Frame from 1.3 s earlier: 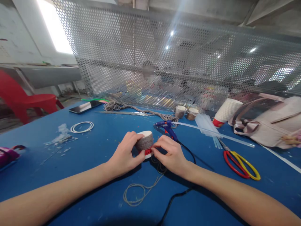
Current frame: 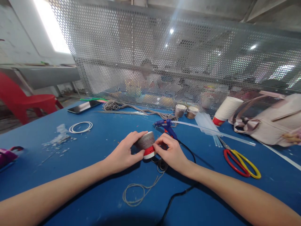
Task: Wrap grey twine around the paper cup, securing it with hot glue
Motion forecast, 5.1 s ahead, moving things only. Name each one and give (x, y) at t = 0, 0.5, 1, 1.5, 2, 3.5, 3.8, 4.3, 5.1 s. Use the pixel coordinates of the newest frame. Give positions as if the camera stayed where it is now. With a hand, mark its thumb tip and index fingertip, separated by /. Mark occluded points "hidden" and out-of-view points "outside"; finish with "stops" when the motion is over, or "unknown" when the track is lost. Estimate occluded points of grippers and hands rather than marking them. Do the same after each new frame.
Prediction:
red paper cup wrapped in grey twine: (147, 144) (146, 145) (146, 147) (146, 146) (146, 148) (141, 139) (138, 134) (130, 127) (133, 132)
length of grey twine: (145, 188) (145, 188) (145, 188) (145, 188) (145, 188) (145, 188) (139, 190) (158, 173) (158, 173)
left hand: (143, 149)/(149, 134) (144, 149)/(148, 136) (145, 150)/(150, 136) (139, 149)/(150, 137) (144, 152)/(149, 135) (140, 144)/(135, 143) (136, 141)/(131, 141) (128, 131)/(126, 130) (132, 140)/(132, 138)
right hand: (154, 144)/(156, 150) (154, 145)/(156, 151) (150, 149)/(154, 152) (152, 146)/(156, 152) (152, 145)/(156, 151) (151, 148)/(150, 150) (146, 172)/(141, 167) (174, 131)/(174, 138) (163, 131)/(162, 126)

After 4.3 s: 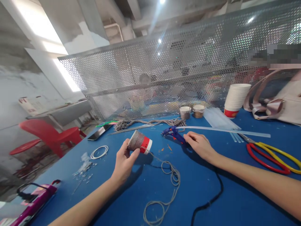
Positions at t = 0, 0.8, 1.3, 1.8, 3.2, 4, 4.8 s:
red paper cup wrapped in grey twine: (140, 143) (144, 146) stops
blue hot glue gun: (174, 134) (173, 133) (168, 152) (168, 156) (168, 159) (169, 154) (168, 160)
left hand: (138, 147)/(137, 146) (144, 155)/(144, 153) (142, 151)/(140, 151) (145, 154)/(143, 152) stops
right hand: (183, 135)/(186, 143) (172, 138)/(171, 134) (167, 159)/(169, 160) (164, 163)/(169, 165) (165, 164)/(170, 166) (165, 160)/(171, 164) (165, 167)/(171, 169)

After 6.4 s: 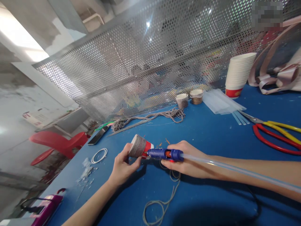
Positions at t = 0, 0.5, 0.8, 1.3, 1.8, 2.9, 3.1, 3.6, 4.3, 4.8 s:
red paper cup wrapped in grey twine: (140, 147) (140, 147) (141, 146) (141, 148) (141, 145) (140, 152) (142, 161) (146, 169) stops
length of grey twine: (174, 187) (174, 187) (174, 187) (174, 187) (174, 187) (164, 205) (163, 207) stops
blue hot glue gun: (166, 154) (166, 152) (164, 157) (168, 137) (173, 128) (178, 128) stops
left hand: (140, 156)/(140, 152) (141, 156)/(140, 153) (141, 155)/(141, 153) (141, 156)/(141, 153) (140, 153)/(139, 151) (142, 160)/(141, 156) (143, 167)/(143, 159) (147, 175)/(148, 165) (143, 177)/(146, 166) (145, 177)/(144, 167)
right hand: (164, 161)/(172, 165) (164, 159)/(171, 164) (163, 163)/(171, 167) (165, 145)/(175, 151) (172, 133)/(174, 131) (150, 167)/(153, 155) (153, 166)/(152, 165) (153, 168)/(155, 170) stops

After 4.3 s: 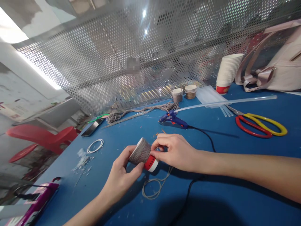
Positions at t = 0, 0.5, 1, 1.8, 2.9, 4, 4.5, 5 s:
red paper cup wrapped in grey twine: (143, 154) (142, 155) (143, 154) (143, 155) (146, 149) (145, 151) (144, 152) (134, 144)
length of grey twine: (159, 180) (159, 180) (159, 180) (160, 180) (160, 182) (159, 182) (159, 182) (157, 187)
left hand: (141, 161)/(144, 152) (143, 161)/(142, 153) (142, 163)/(140, 154) (133, 163)/(139, 163) (144, 157)/(145, 145) (143, 159)/(144, 150) (143, 158)/(141, 152) (132, 149)/(125, 143)
right hand: (153, 152)/(153, 154) (153, 153)/(153, 153) (153, 150)/(152, 153) (149, 155)/(148, 148) (150, 152)/(151, 144) (153, 153)/(157, 156) (152, 152)/(155, 155) outside

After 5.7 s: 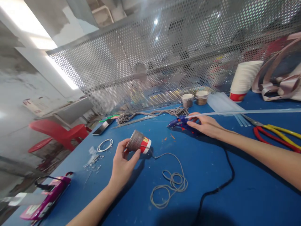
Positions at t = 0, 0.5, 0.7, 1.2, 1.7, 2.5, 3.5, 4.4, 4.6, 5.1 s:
red paper cup wrapped in grey twine: (139, 143) (144, 144) (142, 144) (143, 144) stops
blue hot glue gun: (182, 124) (179, 126) (175, 141) (171, 153) (170, 159) (173, 152) (174, 151) (174, 153) (172, 159) (175, 147)
left hand: (138, 149)/(133, 142) (143, 151)/(137, 145) (142, 151)/(135, 145) (144, 152)/(139, 146) (144, 153)/(140, 146) (143, 153)/(138, 147) (144, 156)/(138, 148) (142, 156)/(136, 149) stops
right hand: (187, 123)/(187, 120) (180, 131)/(180, 131) (173, 148)/(176, 147) (167, 160)/(173, 161) (167, 165)/(171, 163) (168, 157)/(175, 160) (168, 158)/(177, 161) (167, 159)/(176, 163) (166, 165)/(174, 167) (169, 154)/(176, 157)

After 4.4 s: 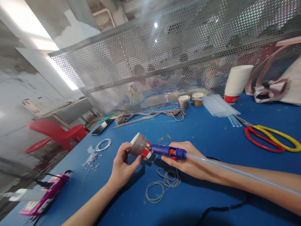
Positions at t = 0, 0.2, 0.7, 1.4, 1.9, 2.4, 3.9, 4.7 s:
red paper cup wrapped in grey twine: (141, 146) (141, 145) (140, 146) (140, 146) (140, 144) (140, 144) (146, 155) (145, 156)
length of grey twine: (166, 181) (166, 181) (166, 181) (166, 181) (166, 181) (166, 181) (163, 185) (163, 186)
blue hot glue gun: (168, 151) (166, 157) (169, 146) (168, 149) (174, 125) stops
left hand: (139, 155)/(133, 148) (139, 155)/(134, 148) (139, 156)/(132, 148) (139, 156)/(133, 148) (138, 152)/(132, 145) (139, 151)/(135, 145) (145, 159)/(144, 152) (145, 159)/(141, 159)
right hand: (162, 157)/(171, 161) (161, 163)/(169, 165) (164, 152)/(171, 156) (163, 156)/(172, 160) (169, 132)/(170, 135) (176, 131)/(177, 124) (154, 152)/(152, 155) (151, 159)/(156, 162)

